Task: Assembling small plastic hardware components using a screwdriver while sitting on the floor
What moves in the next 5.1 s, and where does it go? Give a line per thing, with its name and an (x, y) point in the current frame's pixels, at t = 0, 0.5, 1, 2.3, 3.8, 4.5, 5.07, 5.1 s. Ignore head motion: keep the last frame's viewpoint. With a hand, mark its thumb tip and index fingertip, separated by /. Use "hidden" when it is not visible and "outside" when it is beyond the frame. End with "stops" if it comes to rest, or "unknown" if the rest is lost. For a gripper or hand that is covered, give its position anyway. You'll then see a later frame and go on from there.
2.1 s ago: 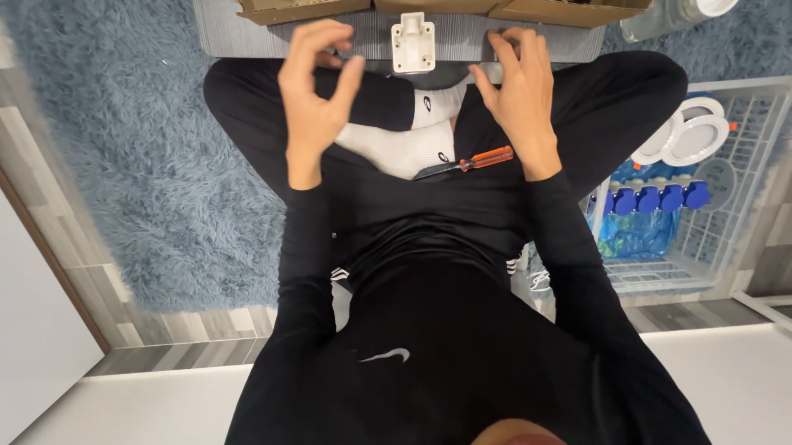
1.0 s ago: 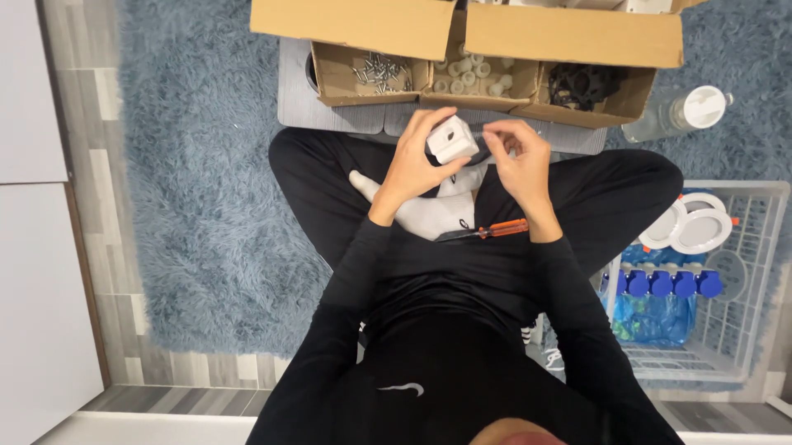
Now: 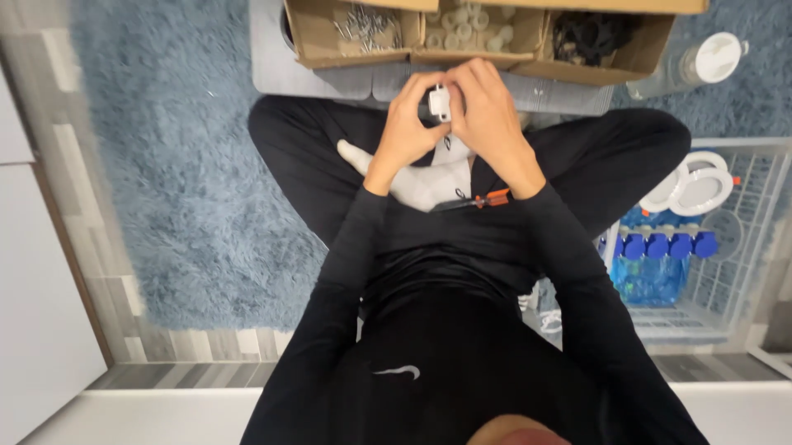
white plastic socket housing: (442, 103) (444, 107) (458, 106) (454, 98) (454, 92) (450, 95) (440, 101) (437, 102)
left hand: (448, 123)/(447, 83) (454, 129)/(451, 81) (462, 127)/(454, 86) (459, 123)/(452, 74) (461, 115)/(451, 75) (460, 112)/(447, 76) (443, 119)/(431, 80) (442, 121)/(428, 79)
right hand: (455, 88)/(448, 88) (456, 91)/(448, 88) (488, 108)/(484, 108) (472, 111)/(467, 111) (480, 100)/(474, 90) (467, 108)/(463, 105) (476, 89)/(473, 89) (477, 88)/(474, 89)

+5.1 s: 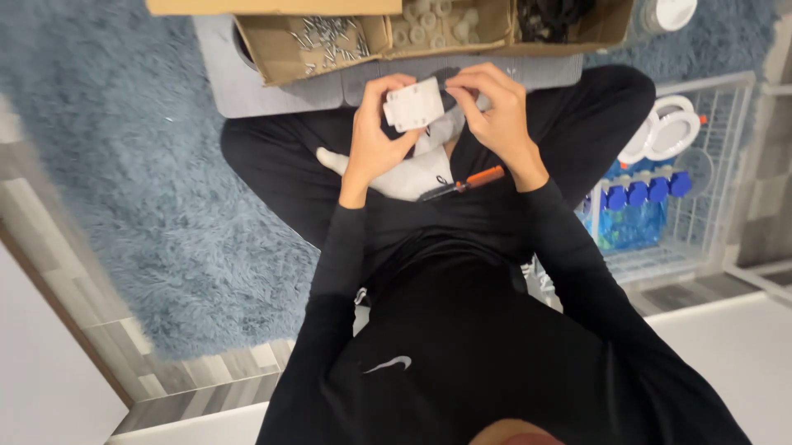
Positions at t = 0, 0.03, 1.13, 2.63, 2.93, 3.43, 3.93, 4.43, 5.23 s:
white plastic socket housing: (415, 105) (412, 106) (443, 124) (445, 126) (441, 124) (440, 122) (436, 127) (435, 125) (440, 122)
left hand: (420, 121)/(402, 85) (420, 123)/(398, 84) (435, 146)/(429, 96) (439, 150)/(429, 89) (431, 141)/(428, 90) (430, 142)/(425, 91) (427, 133)/(429, 91) (441, 152)/(428, 92) (434, 136)/(429, 90)
right hand: (448, 86)/(446, 87) (449, 85)/(446, 85) (447, 148)/(443, 104) (456, 135)/(452, 87) (449, 154)/(450, 97) (448, 147)/(448, 97) (447, 153)/(444, 99) (447, 146)/(444, 96) (453, 150)/(452, 102)

